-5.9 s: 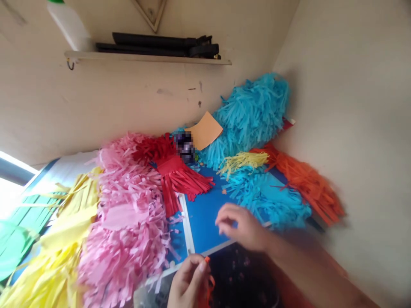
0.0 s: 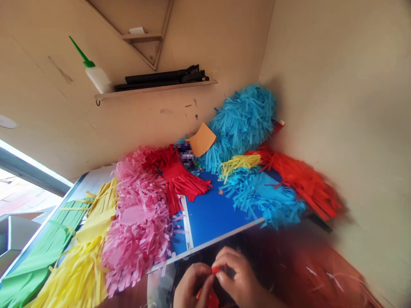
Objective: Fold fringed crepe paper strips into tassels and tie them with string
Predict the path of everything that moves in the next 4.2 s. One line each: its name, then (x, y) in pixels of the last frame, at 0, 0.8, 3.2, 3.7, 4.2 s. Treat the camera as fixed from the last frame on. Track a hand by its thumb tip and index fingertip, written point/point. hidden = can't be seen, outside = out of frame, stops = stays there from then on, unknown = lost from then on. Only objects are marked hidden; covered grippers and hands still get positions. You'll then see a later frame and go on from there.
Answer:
orange crepe paper tassel: (211, 291) outside (258, 295) (232, 294) (205, 292)
white string: hidden outside hidden (249, 237) (232, 271)
left hand: (212, 274)/(212, 275) (173, 294)/(173, 292) unknown
right hand: (219, 269)/(214, 275) (242, 300)/outside (262, 279)/(259, 288) (295, 207)/(292, 205) (241, 250)/(245, 263)

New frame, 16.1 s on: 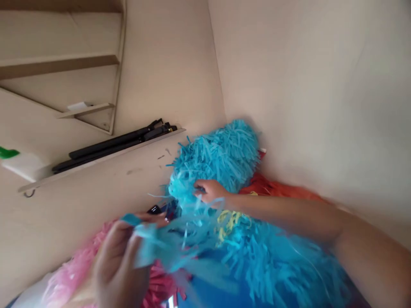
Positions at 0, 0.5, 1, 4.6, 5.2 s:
blue crepe paper tassel: hidden outside (198, 290) outside (229, 306)
large bundle of blue fringed paper: (218, 161) (204, 175) (204, 176) (215, 173) (215, 173)
right hand: (194, 193)/(191, 192) (170, 296)/(164, 277) (193, 144)/(195, 145) (244, 280)/(235, 267) outside

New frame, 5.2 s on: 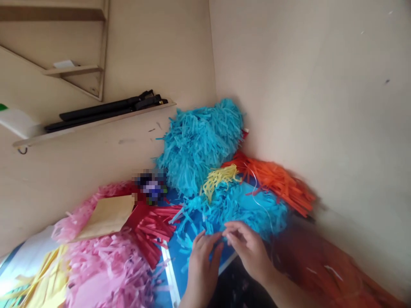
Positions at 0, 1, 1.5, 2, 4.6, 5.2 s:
blue crepe paper tassel: (200, 227) (202, 290) outside outside hidden outside
white string: hidden hidden hidden hidden (272, 259) outside
right hand: (227, 234)/(224, 226) (192, 191)/(191, 191) (194, 300)/outside (208, 302)/outside (247, 205)/(247, 211) outside

